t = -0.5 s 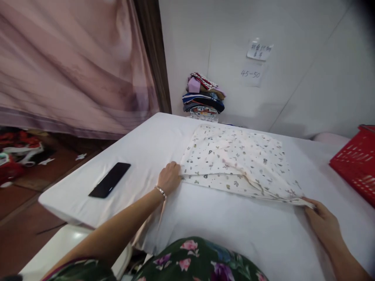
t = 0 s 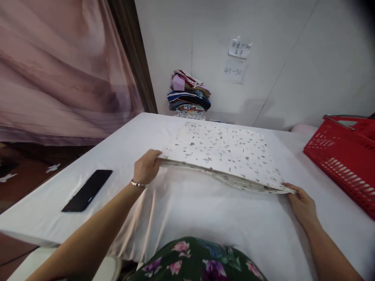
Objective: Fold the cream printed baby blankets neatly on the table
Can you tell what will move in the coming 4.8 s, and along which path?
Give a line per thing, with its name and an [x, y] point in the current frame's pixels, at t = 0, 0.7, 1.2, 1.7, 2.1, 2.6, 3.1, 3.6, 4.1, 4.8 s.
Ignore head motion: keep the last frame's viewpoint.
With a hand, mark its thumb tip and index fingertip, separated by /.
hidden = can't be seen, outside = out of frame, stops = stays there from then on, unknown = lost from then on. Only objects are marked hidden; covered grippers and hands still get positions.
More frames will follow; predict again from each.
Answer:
cream printed baby blanket: [224, 154] [225, 155] [224, 161] [219, 159] stops
left hand: [160, 159]/[164, 154] [157, 173]/[162, 166] [158, 182]/[162, 179] [186, 179]/[191, 179] [192, 177]/[195, 178] [194, 180]/[198, 173] [199, 177]/[201, 176] [200, 178]/[200, 176] [203, 185]/[201, 186] [201, 183]/[201, 184]
right hand: [288, 191]/[286, 186] [296, 195]/[293, 189] [297, 205]/[289, 201] [278, 202]/[267, 191] [256, 194]/[250, 191] [244, 188]/[241, 187] [245, 192]/[241, 190] [246, 190]/[241, 189] [247, 196]/[243, 196] [247, 198]/[243, 201]

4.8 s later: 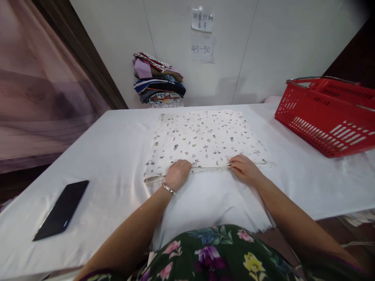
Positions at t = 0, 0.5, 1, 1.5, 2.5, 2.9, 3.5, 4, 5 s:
cream printed baby blanket: [204, 140] [211, 141] [212, 143] [213, 143] [208, 144] [208, 144] [207, 144] [203, 142] [199, 136]
left hand: [190, 167]/[190, 168] [169, 168]/[172, 166] [144, 184]/[146, 175] [139, 185]/[142, 175] [164, 170]/[168, 171] [170, 177]/[175, 174] [171, 175]/[174, 175] [168, 177]/[172, 177] [167, 175]/[169, 180]
right hand: [234, 168]/[231, 171] [230, 168]/[226, 166] [230, 170]/[227, 167] [230, 170]/[226, 167] [198, 172]/[195, 175] [196, 171]/[194, 172] [196, 173]/[195, 177] [189, 159]/[182, 152] [168, 126]/[170, 122]

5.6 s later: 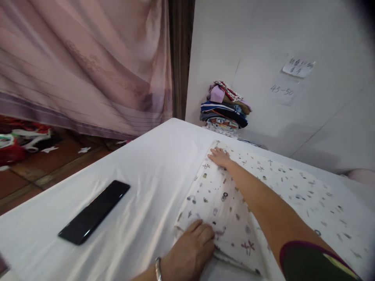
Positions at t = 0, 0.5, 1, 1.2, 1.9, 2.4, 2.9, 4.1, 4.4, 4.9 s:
cream printed baby blanket: [270, 201] [281, 220] [303, 254] [309, 259] [306, 251] [300, 246] [295, 246] [293, 237] [291, 235] [295, 237]
left hand: [214, 253]/[211, 257] [206, 250]/[208, 253] [184, 233]/[188, 230] [176, 230]/[182, 226] [179, 229]/[185, 225] [180, 230]/[183, 229] [176, 225]/[183, 224] [175, 230]/[181, 227] [179, 230]/[184, 223] [225, 255]/[226, 247]
right hand: [209, 154]/[211, 149] [226, 237]/[219, 213] [212, 258]/[209, 240] [208, 253]/[205, 238] [206, 248]/[200, 233] [190, 232]/[188, 226] [183, 235]/[181, 234] [233, 263]/[226, 252] outside/[273, 273] outside/[276, 267]

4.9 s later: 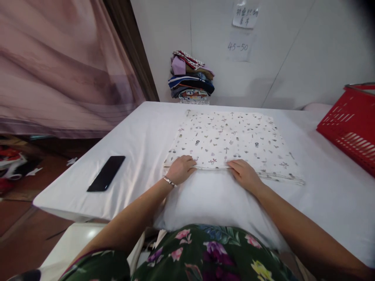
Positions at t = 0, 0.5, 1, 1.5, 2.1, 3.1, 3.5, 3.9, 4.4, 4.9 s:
left hand: [195, 168]/[197, 166] [195, 165]/[196, 164] [194, 165]/[196, 165] [192, 168]/[197, 169] [194, 164]/[195, 165] [193, 159]/[195, 156] [193, 159]/[195, 157] [194, 164]/[198, 160] [193, 163]/[197, 163] [192, 162]/[198, 163]

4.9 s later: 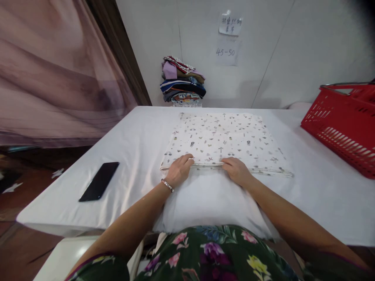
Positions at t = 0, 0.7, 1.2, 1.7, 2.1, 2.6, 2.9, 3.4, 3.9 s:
left hand: [188, 164]/[194, 164] [194, 168]/[195, 171] [192, 169]/[193, 170] [193, 166]/[195, 167] [193, 165]/[194, 168] [194, 166]/[194, 168] [191, 169]/[194, 170] [167, 170]/[172, 170] [164, 170]/[169, 171]
right hand: [228, 166]/[222, 170] [224, 169]/[221, 171] [221, 172]/[219, 171] [222, 169]/[219, 170] [217, 173]/[214, 166] [219, 169]/[214, 167] [220, 170]/[214, 168] [218, 172]/[214, 170] [215, 172]/[207, 168]

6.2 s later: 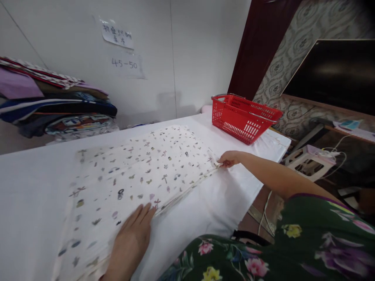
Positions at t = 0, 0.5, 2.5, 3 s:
cream printed baby blanket: [144, 173] [142, 174] [156, 181] [147, 174]
right hand: [216, 164]/[220, 165] [216, 167]/[221, 166] [224, 165]/[221, 158] [188, 160]/[181, 153]

